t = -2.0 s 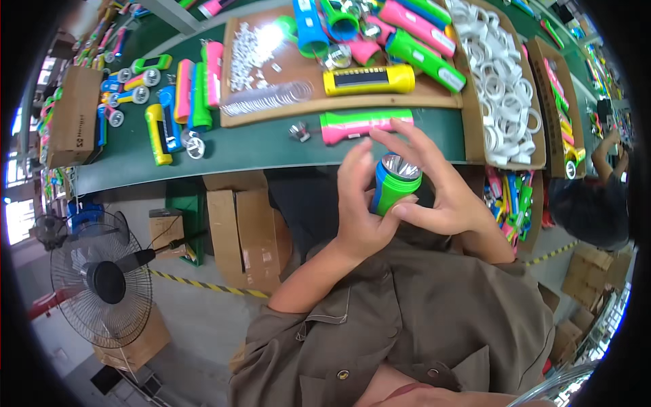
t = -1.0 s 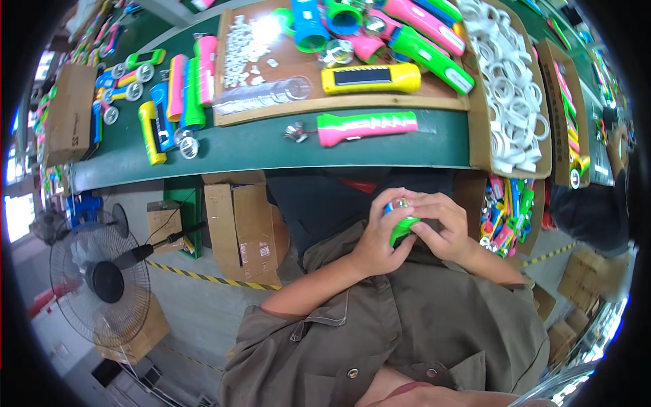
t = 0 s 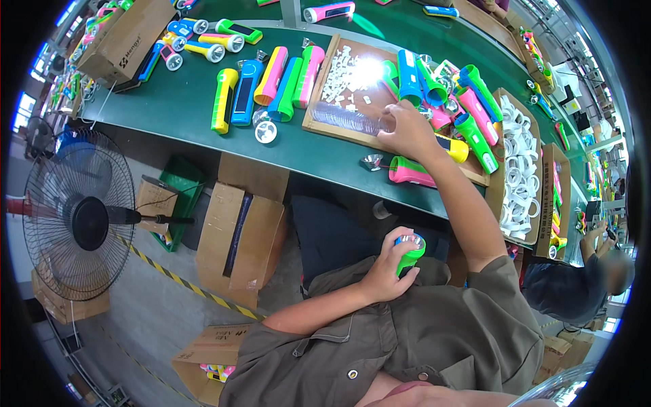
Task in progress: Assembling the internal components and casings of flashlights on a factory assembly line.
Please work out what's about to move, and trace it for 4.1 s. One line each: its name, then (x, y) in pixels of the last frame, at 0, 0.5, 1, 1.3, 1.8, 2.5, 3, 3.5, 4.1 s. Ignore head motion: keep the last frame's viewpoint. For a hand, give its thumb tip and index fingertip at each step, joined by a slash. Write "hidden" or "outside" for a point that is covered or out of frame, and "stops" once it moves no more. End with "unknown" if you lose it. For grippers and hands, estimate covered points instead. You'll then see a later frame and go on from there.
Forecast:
green and blue flashlight: (409, 255) (413, 253) (430, 253) (431, 251) (427, 219) (435, 214) (425, 255) (424, 258) (429, 257)
clear plastic lens: (387, 122) (472, 144) (499, 154) (477, 180) (460, 191) (442, 194) (430, 237) (428, 241) (436, 243)
left hand: (416, 269)/(415, 244) (417, 265)/(423, 240) (429, 265)/(441, 241) (431, 263)/(443, 240) (427, 231)/(438, 204) (437, 225)/(443, 196) (427, 270)/(427, 234) (419, 271)/(424, 240) (426, 274)/(439, 240)
right hand: (385, 131)/(387, 112) (488, 145)/(476, 128) (507, 158)/(500, 149) (488, 179)/(472, 153) (470, 187)/(461, 181) (451, 218)/(449, 199) (431, 257)/(441, 238) (443, 256)/(446, 240) (505, 192)/(505, 192)

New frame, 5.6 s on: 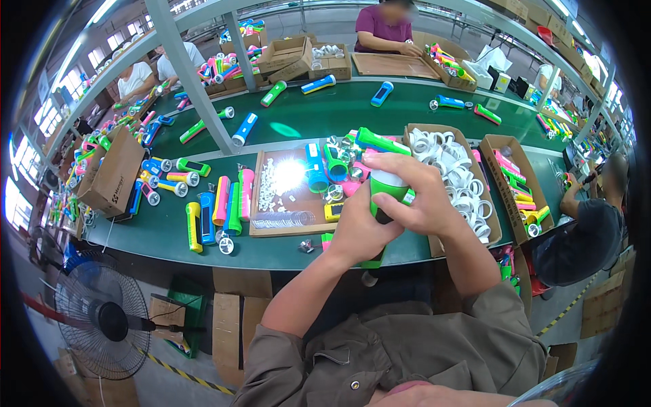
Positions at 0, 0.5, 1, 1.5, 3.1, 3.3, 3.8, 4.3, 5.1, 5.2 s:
green and blue flashlight: (384, 198) (382, 198) (377, 174) (382, 171) (376, 178) (375, 180) (376, 179) (376, 180) (377, 186) (379, 187)
clear plastic lens: hidden hidden hidden (393, 155) (380, 172) (378, 175) (380, 174) (379, 175) (381, 183) (384, 185)
white plastic ring: (390, 178) (387, 177) (385, 159) (391, 157) (380, 172) (378, 176) (380, 175) (379, 176) (381, 183) (384, 185)
left hand: (403, 211)/(389, 180) (397, 208)/(382, 180) (373, 187)/(360, 157) (381, 187)/(369, 157) (396, 170)/(372, 154) (392, 168)/(365, 153) (399, 168)/(374, 146) (395, 177)/(378, 154) (394, 195)/(387, 172) (394, 193)/(389, 169)
right hand: (383, 199)/(373, 160) (382, 200)/(379, 164) (358, 130)/(350, 161) (370, 116)/(348, 143) (391, 166)/(381, 142) (392, 166)/(375, 147) (387, 167)/(360, 146) (380, 169)/(364, 148) (384, 190)/(360, 170) (382, 193)/(361, 171)

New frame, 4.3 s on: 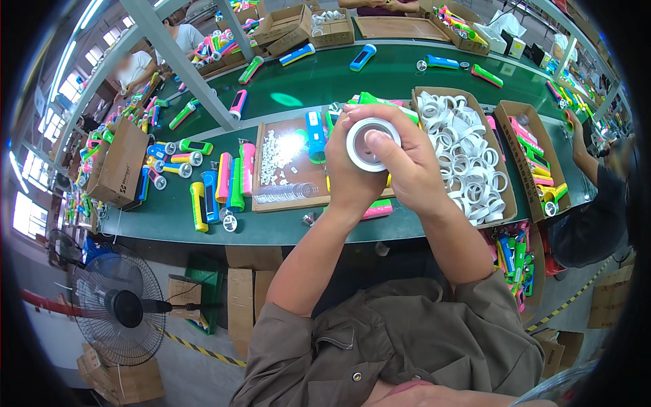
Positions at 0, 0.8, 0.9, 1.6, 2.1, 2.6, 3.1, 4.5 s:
green and blue flashlight: (370, 150) (371, 156) (373, 157) (374, 158) (366, 231) (348, 197) hidden hidden
blue and green flashlight: hidden hidden hidden hidden hidden hidden (277, 92) (372, 270)
clear plastic lens: (373, 143) (375, 153) (378, 155) (379, 155) hidden hidden hidden hidden
white plastic ring: (373, 144) (375, 153) (378, 155) (379, 155) (406, 237) hidden hidden hidden
left hand: (394, 145)/(373, 120) (393, 165)/(385, 139) (393, 163)/(386, 136) (395, 166)/(389, 133) (386, 249)/(399, 211) (371, 200)/(360, 184) (275, 87)/(270, 70) (385, 293)/(371, 263)
right hand: (370, 138)/(351, 115) (373, 162)/(347, 140) (372, 166)/(348, 141) (372, 156)/(350, 143) (382, 257)/(378, 232) (367, 203)/(358, 202) (423, 145)/(415, 127) (377, 269)/(369, 238)

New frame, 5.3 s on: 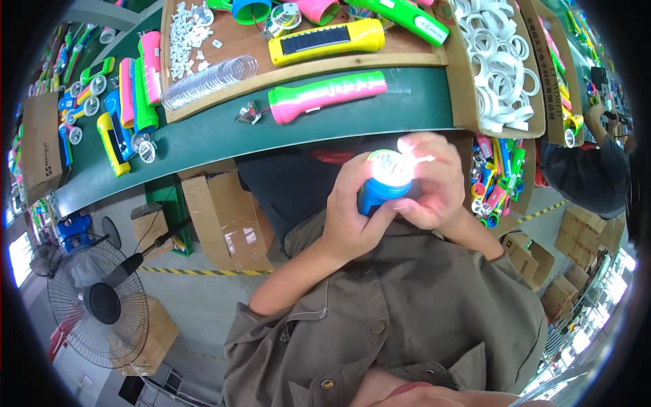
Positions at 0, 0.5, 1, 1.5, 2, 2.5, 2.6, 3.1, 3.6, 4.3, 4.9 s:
blue and green flashlight: (380, 193) (377, 204) (394, 208) (305, 222) (310, 210) (313, 193) (319, 168) (359, 143) (353, 144) (371, 186) (382, 202)
clear plastic lens: hidden hidden hidden hidden (252, 60) (269, 60) (313, 46) (386, 33) (377, 67) (370, 151) (383, 170)
left hand: (398, 203)/(373, 161) (395, 206)/(375, 173) (408, 222)/(400, 196) (329, 220)/(292, 215) (331, 211)/(299, 194) (336, 199)/(307, 174) (341, 176)/(313, 145) (372, 159)/(366, 115) (374, 147)/(351, 112) (386, 191)/(356, 149) (391, 211)/(374, 167)
right hand: (391, 207)/(408, 166) (390, 190)/(394, 179) (419, 187)/(416, 174) (249, 63)/(261, 47) (246, 66)/(261, 53) (283, 52)/(284, 31) (327, 34)/(307, 2) (402, 34)/(397, 20) (399, 90)/(390, 75) (387, 173)/(383, 159) (393, 189)/(391, 173)

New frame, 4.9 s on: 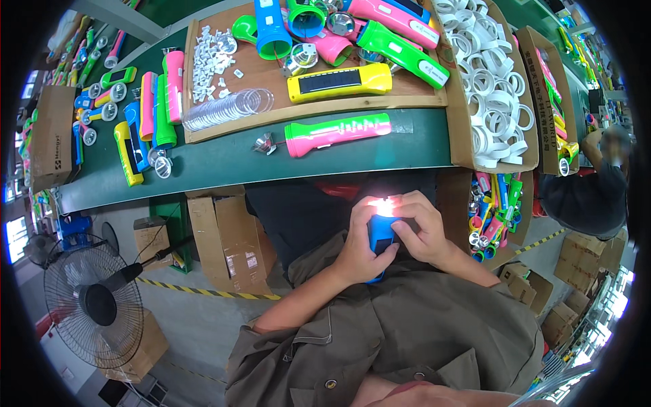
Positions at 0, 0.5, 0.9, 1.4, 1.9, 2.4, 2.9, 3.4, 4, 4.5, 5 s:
blue and green flashlight: (381, 236) (374, 243) (371, 236) (386, 225) (421, 158) (406, 154) (407, 140) (406, 222) (405, 77) (407, 190) (385, 70)
clear plastic lens: (384, 207) (371, 215) (372, 210) (390, 200) (430, 123) hidden hidden hidden hidden hidden hidden
white plastic ring: hidden hidden hidden hidden (530, 77) (434, 104) (445, 103) (467, 126) (438, 52) hidden hidden
left hand: (390, 245)/(375, 204) (388, 249)/(368, 216) (381, 244)/(371, 218) (394, 233)/(383, 202) (426, 187)/(435, 141) (412, 170)/(427, 128) (439, 152)/(376, 59) (451, 226)/(451, 190) (414, 102)/(388, 53) (433, 179)/(426, 139) (391, 88)/(360, 36)
right hand: (392, 225)/(391, 210) (380, 236)/(382, 222) (495, 128)/(492, 118) (478, 105)/(480, 100) (523, 106)/(534, 67) (400, 166)/(370, 42) (410, 150)/(378, 45) (426, 213)/(375, 83) outside (378, 202)/(317, 142) outside/(324, 23)

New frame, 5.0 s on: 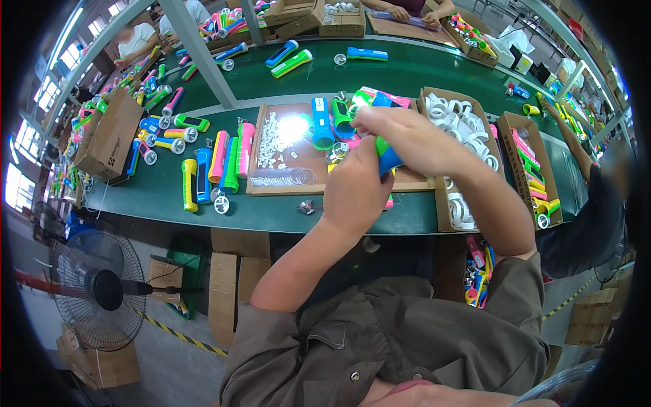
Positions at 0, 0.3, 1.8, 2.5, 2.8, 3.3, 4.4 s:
blue and green flashlight: (384, 158) (375, 240) (367, 159) (371, 177) (374, 171) (375, 166) (370, 160)
clear plastic lens: hidden hidden (372, 143) (375, 171) (378, 165) (380, 161) (394, 155)
white plastic ring: hidden hidden (372, 144) (375, 172) (378, 165) (380, 161) (393, 156)
left hand: (389, 169)/(374, 140) (396, 235)/(407, 206) (394, 164)/(368, 142) (394, 180)/(383, 148) (396, 173)/(382, 145) (395, 168)/(379, 140) (389, 162)/(359, 130)
right hand: (362, 113)/(358, 132) (374, 209)/(352, 210) (387, 146)/(360, 122) (371, 172)/(359, 130) (378, 153)/(358, 129) (391, 136)/(358, 131) (398, 150)/(384, 124)

